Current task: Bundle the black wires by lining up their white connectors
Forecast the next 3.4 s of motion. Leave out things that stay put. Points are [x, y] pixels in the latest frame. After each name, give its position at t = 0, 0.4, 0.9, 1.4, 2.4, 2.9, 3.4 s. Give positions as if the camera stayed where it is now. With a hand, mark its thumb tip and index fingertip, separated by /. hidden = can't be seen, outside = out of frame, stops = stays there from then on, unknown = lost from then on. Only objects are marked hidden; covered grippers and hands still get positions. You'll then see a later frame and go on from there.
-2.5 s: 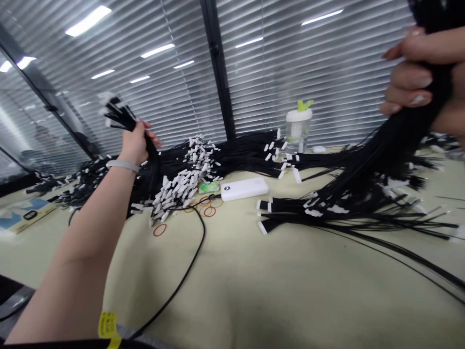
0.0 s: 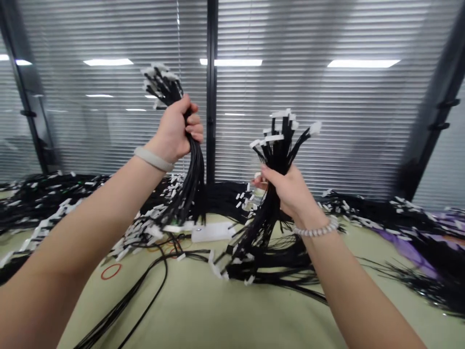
black wire bundle with white connectors: [271, 199] [269, 199] [266, 200] [261, 210] [306, 203] [308, 205] [311, 206]
black wire bundle with white connectors: [193, 145] [231, 211] [242, 219] hidden hidden hidden hidden
loose black wire with white connectors: [124, 302] [124, 302] [124, 302] [124, 302] [152, 272] [150, 263] hidden
left hand: [192, 94]/[194, 111] [256, 168]/[251, 188] [276, 179]/[263, 201] [257, 212]/[261, 200] [188, 225]/[196, 219] [161, 246]/[147, 259] [159, 214]/[152, 227]
right hand: [259, 167]/[263, 166] [268, 157]/[266, 168] [277, 156]/[258, 163] [244, 178]/[251, 165] [306, 161]/[309, 161] unknown

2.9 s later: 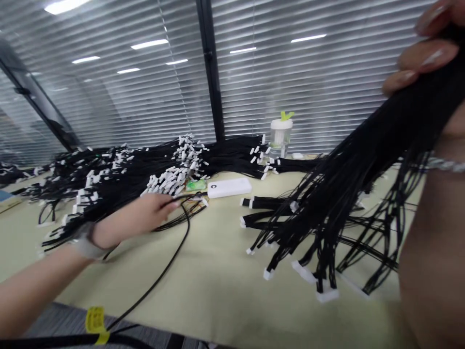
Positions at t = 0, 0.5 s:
left hand: [177, 205]/[168, 216] [167, 175]/[164, 188]

